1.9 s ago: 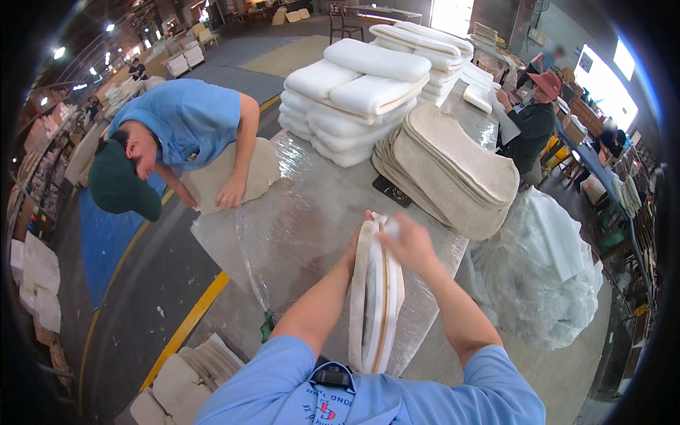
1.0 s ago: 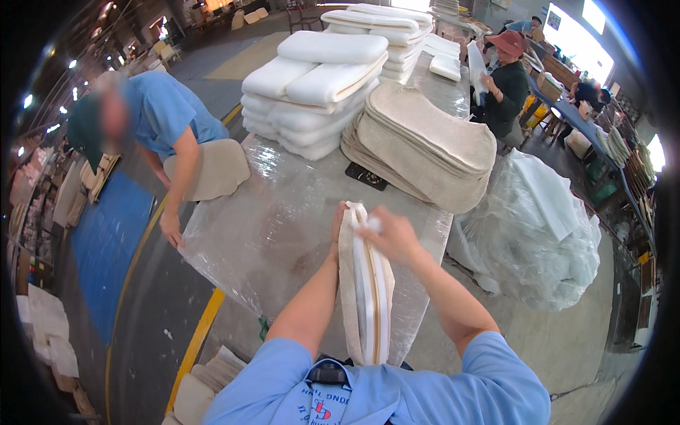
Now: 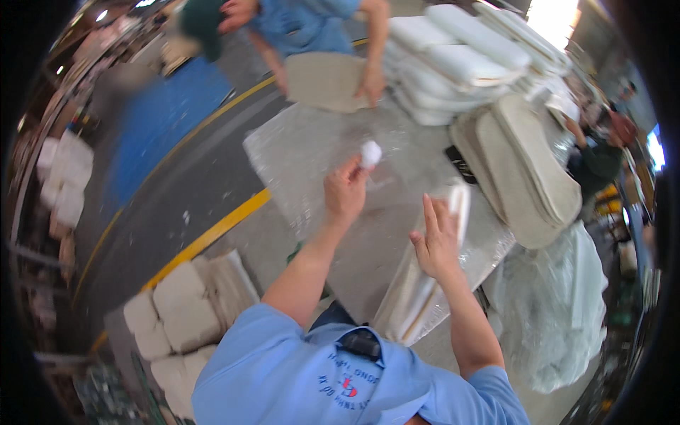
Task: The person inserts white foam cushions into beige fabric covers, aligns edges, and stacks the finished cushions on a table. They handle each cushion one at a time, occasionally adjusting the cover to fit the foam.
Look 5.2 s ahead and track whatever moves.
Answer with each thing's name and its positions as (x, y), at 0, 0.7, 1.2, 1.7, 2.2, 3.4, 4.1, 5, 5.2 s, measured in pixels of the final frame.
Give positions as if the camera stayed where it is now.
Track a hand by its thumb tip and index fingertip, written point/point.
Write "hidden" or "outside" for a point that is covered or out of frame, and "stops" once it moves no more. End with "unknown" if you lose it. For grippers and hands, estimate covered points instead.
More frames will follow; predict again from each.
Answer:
white foam cushion in beige fabric cover: (425, 272) (423, 265) (418, 264) (422, 263) (419, 259) (426, 250) (433, 252) (422, 238) (419, 241)
small white scrap of padding: (370, 154) (295, 264) hidden hidden hidden hidden hidden hidden hidden
left hand: (360, 171)/(361, 155) (295, 266)/(294, 262) (311, 273)/(311, 272) (367, 229)/(367, 221) (438, 198)/(436, 197) (447, 181)/(443, 184) (429, 187)/(440, 205) (428, 154)/(443, 173) (427, 165)/(435, 187)
right hand: (415, 228)/(431, 193) (426, 227)/(430, 206) (415, 225)/(419, 211) (437, 219)/(436, 214) (450, 177)/(445, 177) (451, 185)/(448, 179) (467, 206)/(462, 210) (447, 185)/(444, 187) (446, 189)/(442, 191)

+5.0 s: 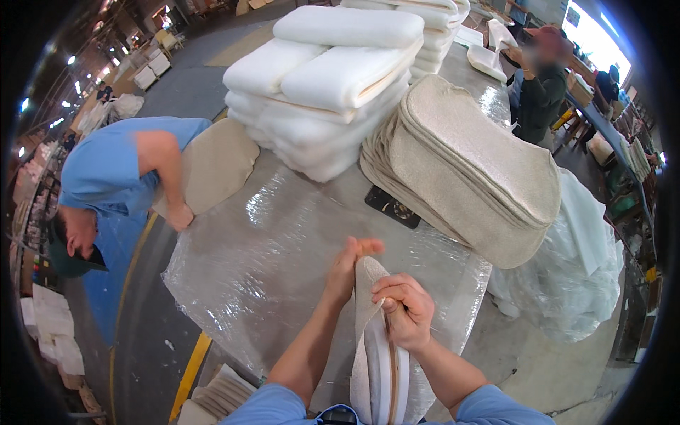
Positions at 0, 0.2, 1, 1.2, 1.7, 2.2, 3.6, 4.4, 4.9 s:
white foam cushion in beige fabric cover: (379, 345) (378, 347) (376, 334) (377, 338) (380, 338) (384, 335) (392, 336) (379, 330) (382, 324)
left hand: (347, 235)/(377, 246) (352, 244)/(375, 266) (360, 215)/(355, 200) (365, 212)/(362, 192) (363, 286)/(363, 249) (371, 283)/(371, 267) (370, 261)/(391, 276) (347, 254)/(372, 268) (356, 259)/(377, 270)
right hand: (379, 298)/(377, 298) (378, 309)/(375, 310) (389, 204)/(362, 189) (394, 224)/(370, 194) (388, 281)/(379, 251) (377, 272)/(380, 272) (401, 312)/(402, 315) (383, 324)/(380, 324) (386, 316)/(379, 316)

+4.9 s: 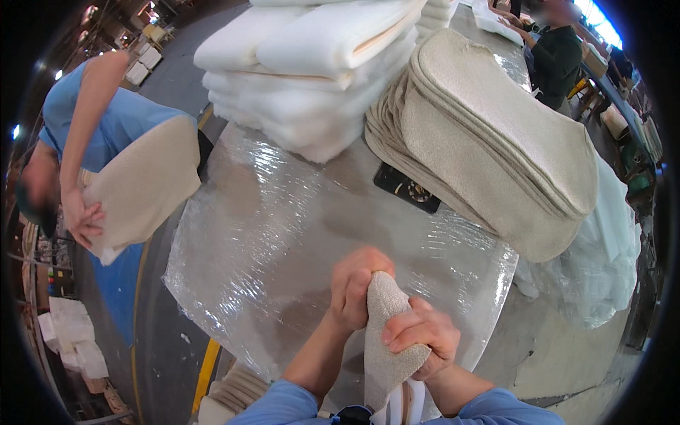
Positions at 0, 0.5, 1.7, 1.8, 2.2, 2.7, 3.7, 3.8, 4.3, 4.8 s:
white foam cushion in beige fabric cover: (393, 353) (391, 361) (385, 357) (389, 352) (386, 352) (382, 360) (407, 358) (406, 362) (398, 368) (345, 369)
left hand: (359, 271)/(388, 276) (394, 285)/(391, 289) (353, 246)/(385, 242) (339, 230)/(374, 216) (348, 204)/(352, 187) (336, 226)/(343, 204) (403, 309)/(406, 295) (400, 305)/(401, 293) (377, 216)/(389, 235) (207, 351)/(228, 332)
right hand: (398, 346)/(390, 345) (393, 334)/(387, 338) (442, 244)/(417, 204) (433, 181)/(402, 161) (395, 195)/(359, 168) (386, 253)/(369, 207) (410, 289)/(410, 286) (405, 290)/(406, 283) (421, 328)/(417, 308) (458, 375)/(443, 354)

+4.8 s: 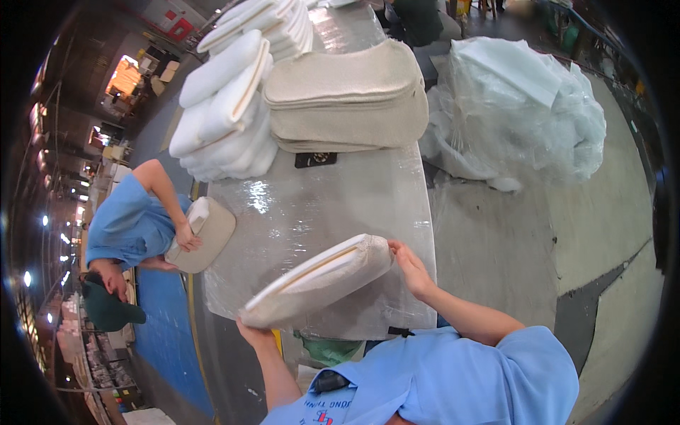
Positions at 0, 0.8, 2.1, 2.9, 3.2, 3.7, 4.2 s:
white foam cushion in beige fabric cover: (317, 280) (391, 257) (401, 255) (388, 250) (395, 251) (396, 249) (377, 255)
left hand: (233, 312)/(246, 298) (356, 316)/(361, 314) (379, 174)/(388, 177) (360, 191)/(372, 195) (361, 192)/(372, 195) (363, 191)/(375, 193) (329, 204)/(345, 205)
right hand: (396, 248)/(383, 243) (413, 181)/(402, 173) (384, 198)/(400, 206) (378, 223)/(388, 221) (397, 164)/(377, 182) (373, 172)/(370, 186) (357, 188)/(344, 198)

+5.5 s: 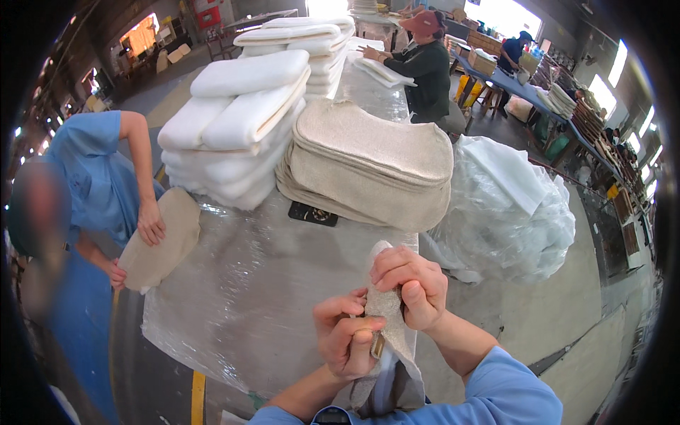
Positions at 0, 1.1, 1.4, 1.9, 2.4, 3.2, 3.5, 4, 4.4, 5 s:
white foam cushion in beige fabric cover: (389, 338) (381, 315) (383, 310) (381, 311) (379, 308) (361, 308) (363, 317) (355, 320) (389, 286) (418, 341)
left hand: (369, 333)/(380, 322) (369, 247)/(376, 232) (375, 234)/(379, 224) (379, 239)/(378, 234) (369, 250)/(371, 245) (356, 219)/(344, 214) (365, 240)/(356, 238) (383, 307)/(353, 257) (414, 347)/(399, 294) (433, 366)/(396, 309)
right hand: (414, 287)/(383, 286) (388, 256)/(383, 230) (391, 247)/(387, 226) (394, 239)/(393, 229) (397, 208)/(387, 209) (379, 209)/(360, 208) (354, 214)/(344, 227) (362, 304)/(338, 307) (398, 237)/(374, 239) (455, 257)/(407, 239)

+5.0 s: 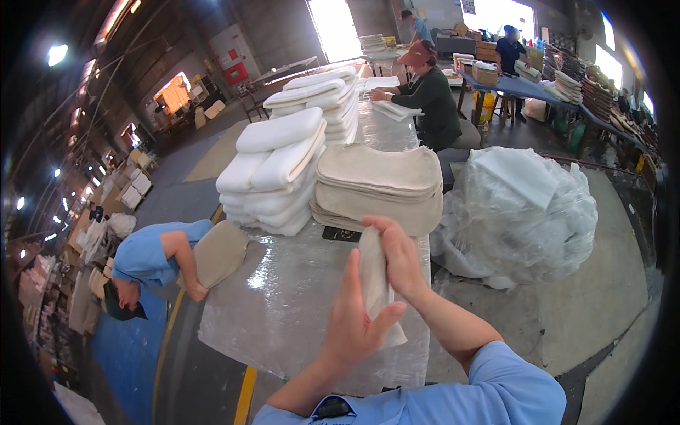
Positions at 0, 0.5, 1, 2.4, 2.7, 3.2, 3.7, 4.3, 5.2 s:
white foam cushion in beige fabric cover: (377, 285) (337, 333) (324, 355) (374, 328) (388, 323) (397, 312) (391, 306) (392, 298) (391, 292)
left hand: (391, 305)/(354, 257) (306, 389)/(267, 352) (303, 414)/(253, 395) (359, 354)/(371, 354) (383, 290)/(376, 273) (373, 254)/(374, 254) (378, 256)/(378, 257) (365, 270)/(378, 271) (383, 237)/(396, 254)
right hand: (391, 224)/(367, 221) (348, 280)/(344, 289) (369, 283)/(370, 293) (371, 269)/(378, 259) (380, 267)/(386, 250) (382, 252)/(385, 250) (386, 256)/(386, 252) (392, 256)/(388, 257) (394, 259)/(390, 264)

